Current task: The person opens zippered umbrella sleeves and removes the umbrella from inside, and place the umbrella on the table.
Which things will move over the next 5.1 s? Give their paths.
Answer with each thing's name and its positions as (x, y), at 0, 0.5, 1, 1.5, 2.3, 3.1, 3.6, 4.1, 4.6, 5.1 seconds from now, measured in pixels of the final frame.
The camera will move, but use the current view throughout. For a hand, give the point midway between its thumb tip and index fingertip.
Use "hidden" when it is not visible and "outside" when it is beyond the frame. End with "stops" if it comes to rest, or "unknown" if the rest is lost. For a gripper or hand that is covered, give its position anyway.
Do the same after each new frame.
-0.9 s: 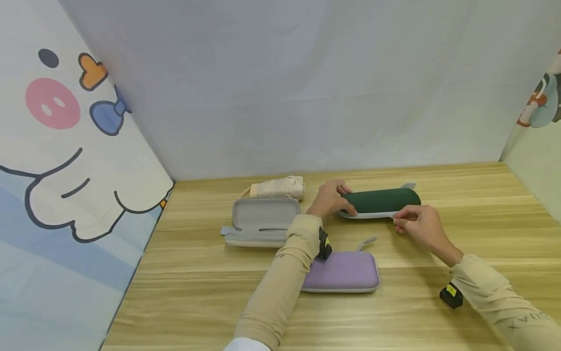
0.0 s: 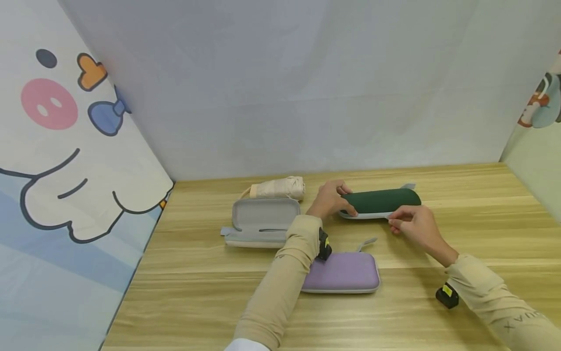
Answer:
right hand: (379, 218) (377, 218) (373, 218) (371, 218) (368, 218) (367, 218) (366, 219) stops

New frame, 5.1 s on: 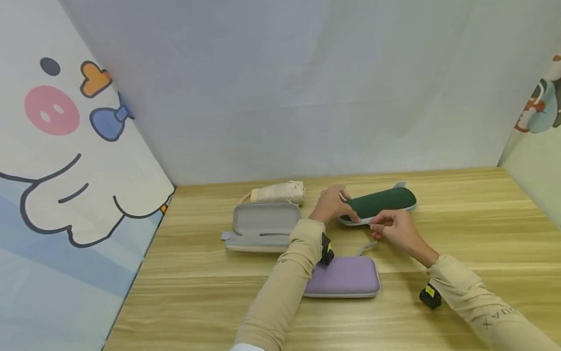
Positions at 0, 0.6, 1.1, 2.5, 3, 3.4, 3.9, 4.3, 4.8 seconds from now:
right hand: (361, 223) (359, 224) (359, 226) (358, 230) (358, 231) (359, 231) (358, 232) (354, 234) (354, 237)

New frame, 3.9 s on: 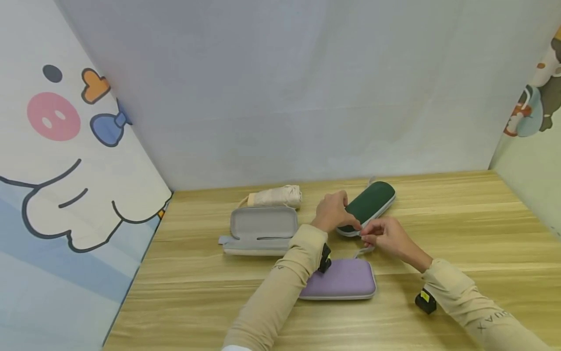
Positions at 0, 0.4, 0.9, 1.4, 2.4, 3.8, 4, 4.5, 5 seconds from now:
dark green zippered umbrella case: (366, 208) (364, 207) (362, 206) (361, 206) (361, 208) (351, 211) stops
left hand: (345, 215) (345, 214) (348, 213) (349, 211) (352, 214) (354, 216) (356, 216) stops
right hand: (354, 235) (350, 236) (350, 240) (351, 239) (355, 240) (376, 236) (379, 234) (383, 235) (385, 234)

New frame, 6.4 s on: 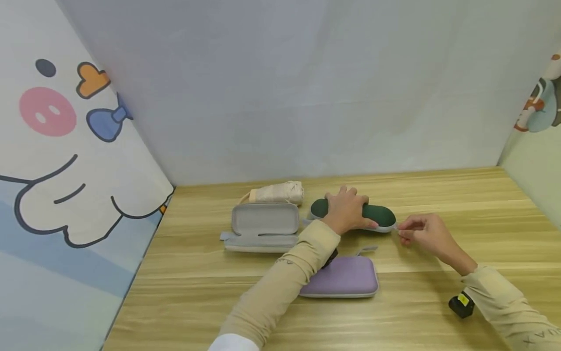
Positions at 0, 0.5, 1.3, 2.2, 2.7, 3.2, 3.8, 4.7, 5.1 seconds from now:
left hand: (364, 211) (364, 210) (325, 212) stops
right hand: (388, 228) (385, 227) (387, 223) (385, 227) (382, 228) (376, 228) (374, 229) (363, 228) (358, 228)

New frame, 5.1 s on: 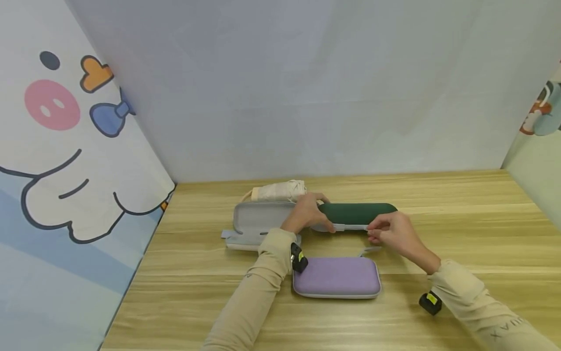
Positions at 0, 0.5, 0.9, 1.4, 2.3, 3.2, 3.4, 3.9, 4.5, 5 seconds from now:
dark green zippered umbrella case: (353, 216) (354, 216) (354, 216) (355, 216) (354, 211) (362, 230) stops
left hand: (327, 213) (328, 213) (328, 213) (328, 212) (328, 203) (329, 228) (329, 229) (328, 234) (321, 234) (324, 237)
right hand: (361, 229) (351, 228) (350, 228) (347, 228) (352, 216) (374, 212) (369, 216) (366, 215) (369, 212) (377, 208)

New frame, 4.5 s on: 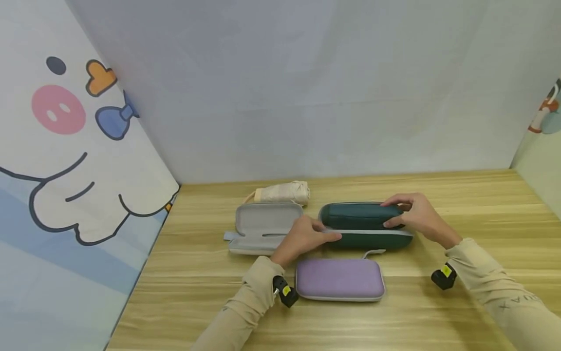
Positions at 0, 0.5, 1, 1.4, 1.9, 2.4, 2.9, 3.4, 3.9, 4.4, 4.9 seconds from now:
dark green folded umbrella: (363, 215) (371, 212) (391, 203) (415, 200) (444, 207) (460, 218) (461, 220) (461, 225) stops
left hand: (324, 235) (327, 238) (327, 238) (324, 237) (323, 234) (322, 235) (322, 234) (320, 222) (308, 220) (296, 233) (299, 254)
right hand: (372, 213) (381, 209) (402, 200) (425, 198) (451, 204) (465, 215) (471, 215) (465, 211) (458, 209) (447, 212) (413, 232)

